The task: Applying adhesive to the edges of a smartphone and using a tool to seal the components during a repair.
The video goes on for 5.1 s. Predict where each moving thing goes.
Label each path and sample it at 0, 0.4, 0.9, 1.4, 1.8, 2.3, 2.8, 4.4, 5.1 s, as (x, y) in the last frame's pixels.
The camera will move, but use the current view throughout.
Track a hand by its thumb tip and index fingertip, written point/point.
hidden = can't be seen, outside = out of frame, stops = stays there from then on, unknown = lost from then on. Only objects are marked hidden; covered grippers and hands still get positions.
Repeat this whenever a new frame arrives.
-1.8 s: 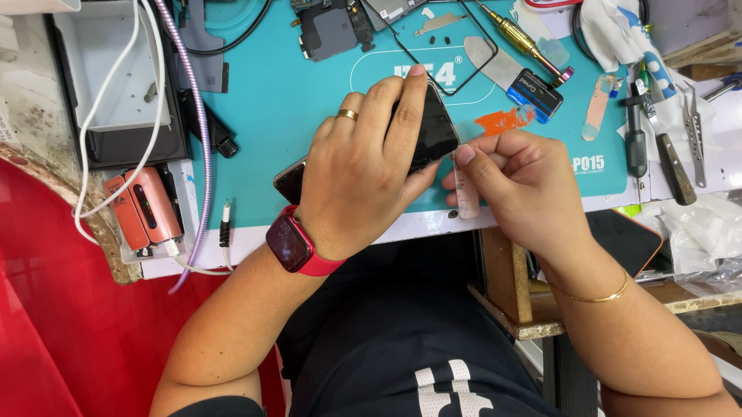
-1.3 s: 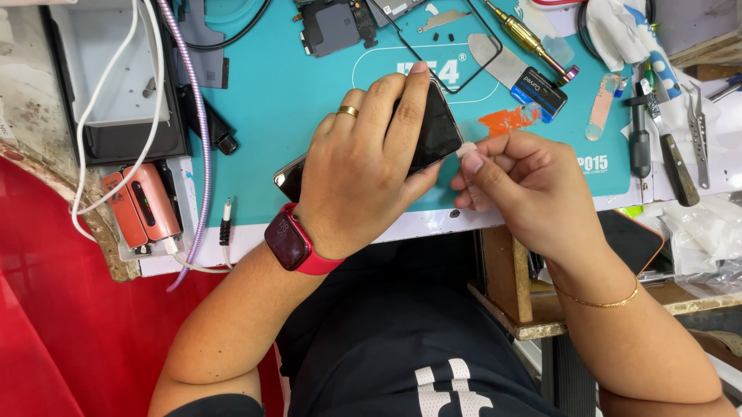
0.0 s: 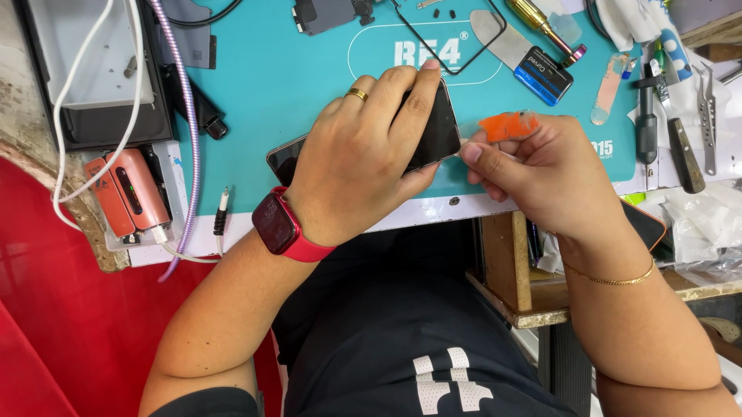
black smartphone with silver edge: (420, 131) (419, 130) (410, 133) (410, 128) (415, 130) (412, 132) (408, 133) (417, 112) (416, 132)
pale pink plastic pry strip: (466, 147) (465, 146) (491, 158) (497, 143) (499, 144) (498, 142) (495, 142) (531, 100) (475, 136)
orange plastic pry strip: (507, 126) (506, 126) (482, 124) (633, 60) (649, 59) stops
clear squeeze bottle with needle tip: hidden hidden outside outside outside outside (604, 117) outside outside
left hand: (440, 153)/(430, 63) (439, 158)/(429, 63) (430, 158)/(422, 66) (424, 157)/(407, 61) (426, 162)/(420, 75) (425, 164)/(405, 81) (423, 166)/(404, 81) (429, 149)/(412, 23) (427, 170)/(411, 73)
right hand: (465, 147)/(467, 156) (463, 150)/(463, 155) (494, 117)/(494, 120) (666, 48)/(693, 41) outside outside (639, 120)/(594, 85) outside (473, 139)/(477, 166)

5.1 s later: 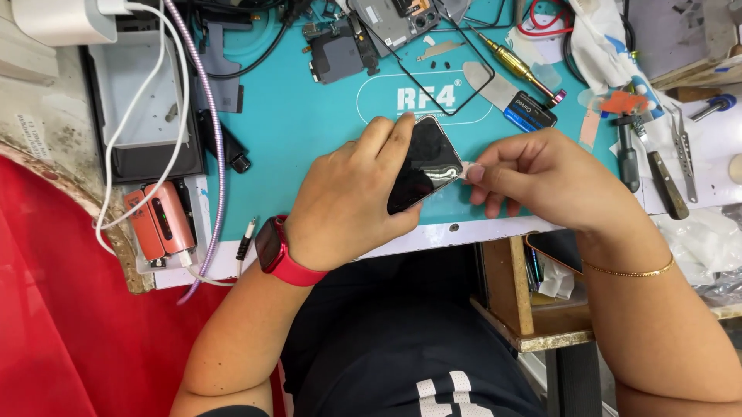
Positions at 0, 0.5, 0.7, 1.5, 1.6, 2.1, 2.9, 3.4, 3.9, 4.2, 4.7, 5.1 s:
black smartphone with silver edge: (415, 168) (415, 169) (417, 168) (421, 166) (421, 167) (424, 161) (427, 167) (428, 178) (425, 176) stops
pale pink plastic pry strip: (468, 170) (468, 171) (467, 170) (469, 176) (469, 177) (470, 173) (488, 183) (497, 190) (471, 186) stops
left hand: (426, 201)/(409, 118) (428, 200)/(409, 118) (426, 198)/(409, 118) (419, 198)/(410, 119) (415, 193)/(411, 117) (418, 191)/(410, 114) (414, 207)/(414, 119) (408, 218)/(423, 131) (418, 219)/(416, 129) (420, 214)/(415, 128) (422, 204)/(414, 123) (421, 204)/(413, 124)
right hand: (466, 174)/(471, 197) (465, 172)/(477, 203) (466, 173)/(476, 200) (467, 175)/(477, 201) (467, 176)/(481, 205) (470, 170)/(478, 203) (474, 179)/(483, 203) (473, 191)/(493, 218) (470, 186)/(488, 217) (468, 186)/(481, 217) stops

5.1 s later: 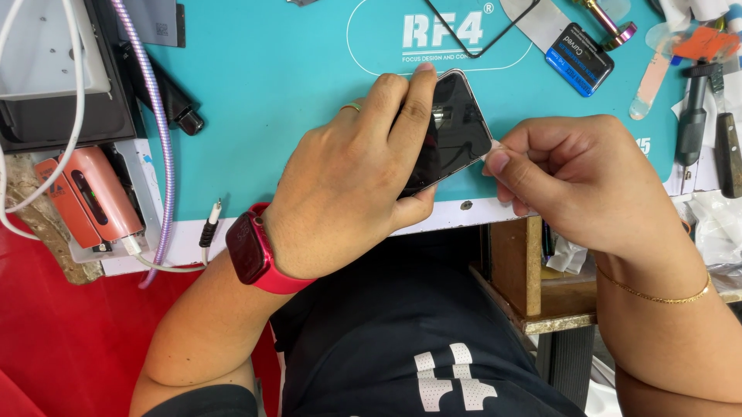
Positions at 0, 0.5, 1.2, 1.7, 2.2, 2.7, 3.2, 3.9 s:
black smartphone with silver edge: (438, 137) (440, 132) (439, 129) (439, 107) (434, 111) stops
pale pink plastic pry strip: (495, 149) (489, 154) (487, 147) (508, 111) (495, 117) (494, 119) (488, 126) (482, 136)
left hand: (429, 177)/(427, 71) (434, 171)/(425, 65) (441, 166)/(424, 61) (424, 168)/(422, 7) (441, 172)/(411, 42) (438, 176)/(410, 34) stops
right hand: (491, 152)/(503, 193) (492, 147)/(487, 176) (488, 139)/(490, 176) (512, 107)/(500, 137) (497, 109)/(496, 144) (495, 112)/(494, 146) (492, 119)/(491, 154) (484, 126)/(493, 171)

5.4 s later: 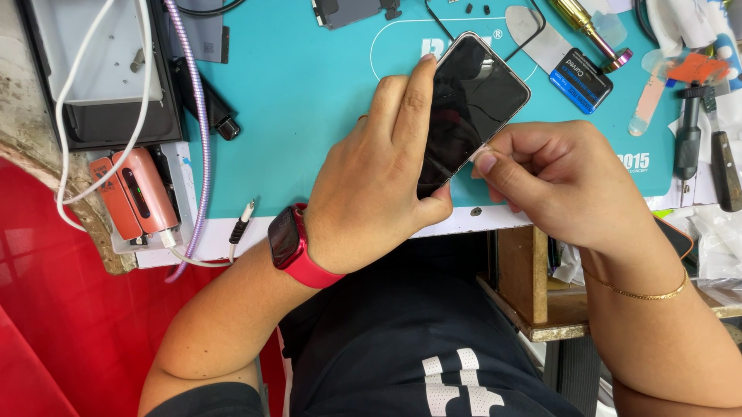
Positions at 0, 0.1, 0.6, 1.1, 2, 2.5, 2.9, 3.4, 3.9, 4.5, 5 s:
right hand: (480, 155)/(487, 188) (480, 155)/(489, 191) (482, 151)/(483, 184) (476, 155)/(477, 187) (481, 167)/(489, 168) (478, 166)/(488, 170) (476, 165)/(486, 169) (479, 164)/(480, 163) (478, 163)/(480, 170) (480, 162)/(487, 166) (492, 156)/(499, 162)

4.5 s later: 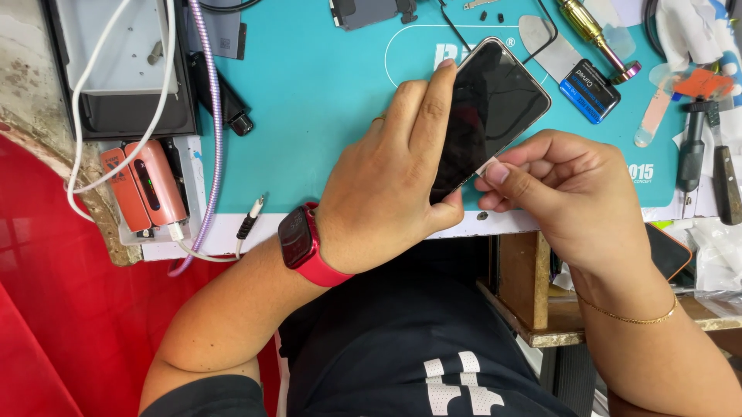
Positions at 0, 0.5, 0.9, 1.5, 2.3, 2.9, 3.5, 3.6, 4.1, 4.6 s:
black smartphone with silver edge: (466, 125) (465, 123) (466, 128) (464, 138) (457, 158) (456, 155) stops
pale pink plastic pry strip: (489, 169) (500, 160) (525, 148) (569, 146) (540, 200) (537, 198) (528, 207) (525, 208) (529, 202) (510, 182)
clear squeeze bottle with needle tip: hidden hidden hidden outside outside (648, 173) outside outside outside outside
left hand: (453, 190)/(451, 68) (453, 190)/(450, 65) (454, 195)/(456, 69) (456, 188)/(459, 77) (442, 198)/(462, 106) (441, 199)/(460, 109) (449, 200)/(464, 95) (460, 196)/(464, 100) (473, 187)/(452, 114) (466, 191)/(451, 112)
right hand: (489, 168)/(495, 172) (501, 162)/(508, 168) (521, 147)/(527, 151) (546, 136)/(549, 139) outside (690, 161)/(632, 136) outside outside (571, 197)/(561, 180) (525, 179)/(513, 195)

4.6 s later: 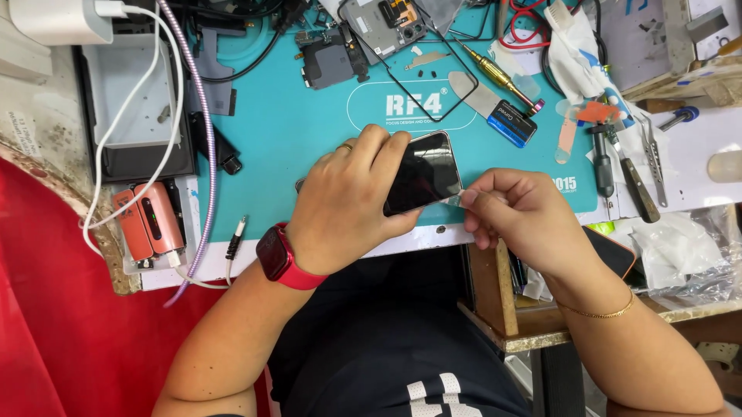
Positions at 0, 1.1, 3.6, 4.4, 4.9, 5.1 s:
black smartphone with silver edge: (412, 176) (416, 192) (410, 182) stops
pale pink plastic pry strip: (459, 199) (491, 209) (482, 193) stops
clear squeeze bottle with needle tip: (726, 167) (726, 167) (723, 172) (567, 171) outside outside
left hand: (423, 208)/(399, 144) (416, 226)/(412, 159) (416, 216)/(409, 151) (418, 217)/(409, 152) (426, 219)/(410, 146) (430, 224)/(412, 146)
right hand: (470, 196)/(463, 210) (470, 206)/(473, 223) (673, 180)/(723, 147) (579, 166)/(550, 150) outside outside

